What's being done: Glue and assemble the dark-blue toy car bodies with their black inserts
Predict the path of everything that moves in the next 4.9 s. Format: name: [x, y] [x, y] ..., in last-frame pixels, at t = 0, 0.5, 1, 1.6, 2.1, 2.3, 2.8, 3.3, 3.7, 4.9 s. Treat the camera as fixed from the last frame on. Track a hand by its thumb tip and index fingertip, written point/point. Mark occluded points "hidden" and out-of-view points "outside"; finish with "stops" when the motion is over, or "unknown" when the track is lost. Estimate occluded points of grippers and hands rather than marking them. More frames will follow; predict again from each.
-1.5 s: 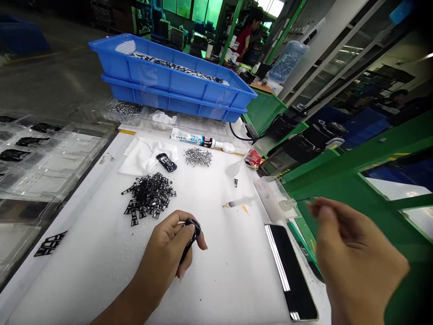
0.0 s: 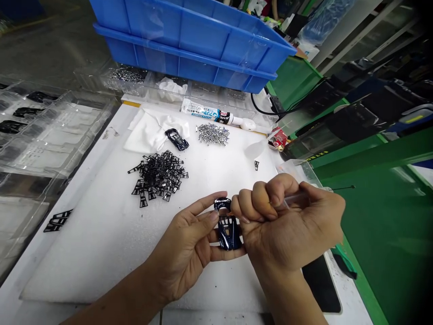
dark-blue toy car body: [227, 225] [226, 223] [227, 224] [227, 223] [224, 216] [223, 217] [224, 219] [223, 219] [223, 219] [253, 292]
clear syringe with orange tip: [284, 201] [286, 208] [290, 212] [296, 216] [331, 188] [312, 172] [293, 214] [290, 216] [292, 217] hidden
left hand: [222, 212]/[227, 195] [222, 210]/[226, 193] [220, 210]/[225, 193] [222, 210]/[225, 191] [218, 204]/[218, 187] [217, 204]/[217, 187] [219, 207]/[222, 186] [220, 207]/[223, 188] [219, 206]/[223, 187] [254, 285]/[267, 259]
right hand: [307, 175]/[286, 206] [308, 178]/[290, 207] [313, 186]/[299, 214] [317, 184]/[302, 218] [352, 161]/[303, 168] [371, 143]/[294, 154] [322, 186]/[289, 201] [313, 188]/[284, 210] [311, 185]/[286, 210] [215, 172]/[214, 170]

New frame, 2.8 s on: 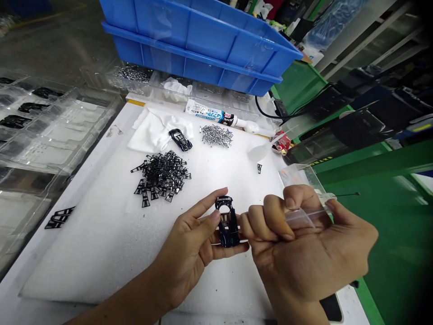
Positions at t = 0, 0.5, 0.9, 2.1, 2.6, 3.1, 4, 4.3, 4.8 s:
dark-blue toy car body: [227, 222] [226, 222] [226, 222] [257, 300] [226, 238] [206, 200] [222, 205] [216, 201] [224, 206]
clear syringe with orange tip: [296, 219] [294, 222] [297, 222] hidden [264, 186] stops
small black insert: hidden hidden hidden hidden [175, 188] [260, 191] [223, 209] [218, 203] [225, 207]
left hand: [222, 210]/[225, 189] [223, 211]/[226, 191] [222, 209]/[226, 190] [260, 293]/[272, 266] unknown
right hand: [329, 193]/[295, 207] [320, 195]/[291, 216] [318, 192]/[293, 217] [221, 175]/[219, 173] [175, 188]/[183, 188] [266, 199]/[266, 190] [240, 226]/[228, 211] [235, 226]/[225, 202] [242, 223]/[237, 203]

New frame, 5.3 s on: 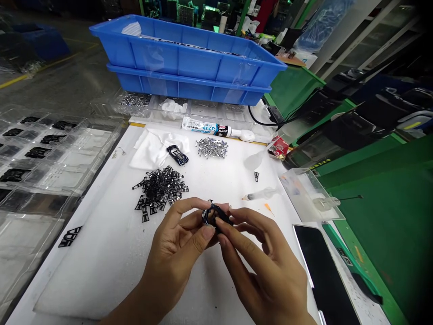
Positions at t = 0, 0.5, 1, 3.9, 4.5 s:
dark-blue toy car body: [216, 217] [216, 219] [220, 223] [243, 284] [233, 257]
small black insert: [218, 217] [218, 221] hidden [241, 279] [230, 251]
left hand: [213, 224]/[209, 206] [211, 221]/[205, 203] [218, 230]/[217, 213] [217, 276]/[234, 274] [205, 266]/[222, 268]
right hand: [228, 239]/[219, 220] [236, 239]/[228, 221] [232, 234]/[227, 221] [253, 291]/[267, 283] [245, 266]/[249, 263]

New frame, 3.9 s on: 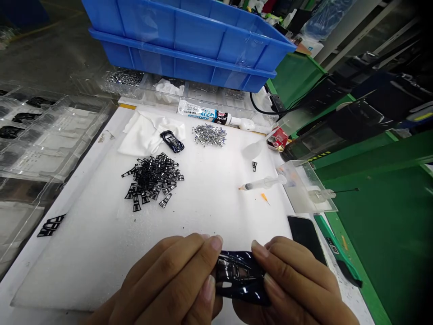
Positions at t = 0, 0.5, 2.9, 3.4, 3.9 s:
dark-blue toy car body: [237, 275] [228, 249] hidden hidden hidden
small black insert: [235, 271] [225, 243] hidden hidden hidden
left hand: [210, 268]/[230, 270] [197, 257]/[216, 262] unknown
right hand: [245, 279]/[263, 275] [239, 257]/[246, 256] [196, 154]/[200, 147] [188, 151]/[190, 156] [199, 168]/[200, 149]

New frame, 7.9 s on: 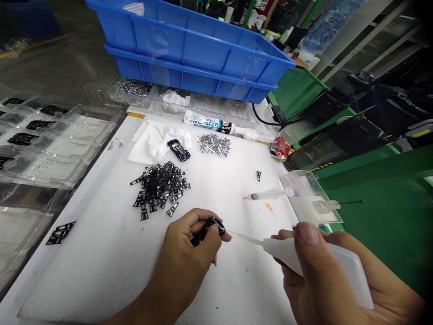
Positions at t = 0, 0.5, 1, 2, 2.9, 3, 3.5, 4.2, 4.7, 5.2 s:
dark-blue toy car body: [207, 230] [207, 230] [210, 232] [214, 237] [210, 233] [210, 233] [210, 236] [212, 237] [216, 245] [231, 242]
clear syringe with orange tip: [268, 194] [268, 194] [268, 194] [268, 194] [268, 194] [268, 194] [268, 194] [268, 194] [294, 197] [300, 219]
thin metal rod: [346, 202] [346, 202] [346, 202] [327, 229] [262, 232] [260, 230] [308, 219] [362, 206] [349, 204] [349, 204]
translucent white glue bottle: hidden hidden [272, 155] [239, 169] stops
left hand: [222, 222]/[223, 225] [219, 221]/[222, 224] [228, 227]/[226, 230] [232, 232]/[230, 237] [225, 229]/[226, 231] [225, 229]/[226, 230] [229, 232]/[226, 234] [232, 234]/[227, 237] [226, 222]/[225, 218] [227, 228]/[230, 205]

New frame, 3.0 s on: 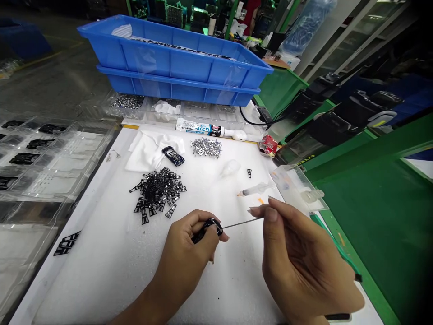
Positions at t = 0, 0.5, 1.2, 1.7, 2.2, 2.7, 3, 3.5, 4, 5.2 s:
dark-blue toy car body: [206, 229] [206, 232] [208, 232] [212, 239] [225, 235] [225, 235] [225, 234] [224, 234] [224, 232] [221, 230]
clear syringe with orange tip: [256, 190] [256, 190] [256, 190] [278, 189] [282, 207] [276, 211] [276, 213] [278, 215] [284, 227] [280, 219]
thin metal rod: [249, 221] [292, 207] [339, 192] [329, 191] stops
left hand: [219, 224]/[221, 225] [223, 225]/[222, 229] [225, 227]/[222, 231] [218, 216]/[218, 214] [220, 222]/[223, 202] [220, 221]/[224, 203] [219, 220]/[223, 203] [219, 221]/[222, 203] [219, 219]/[222, 201] [216, 218]/[219, 198]

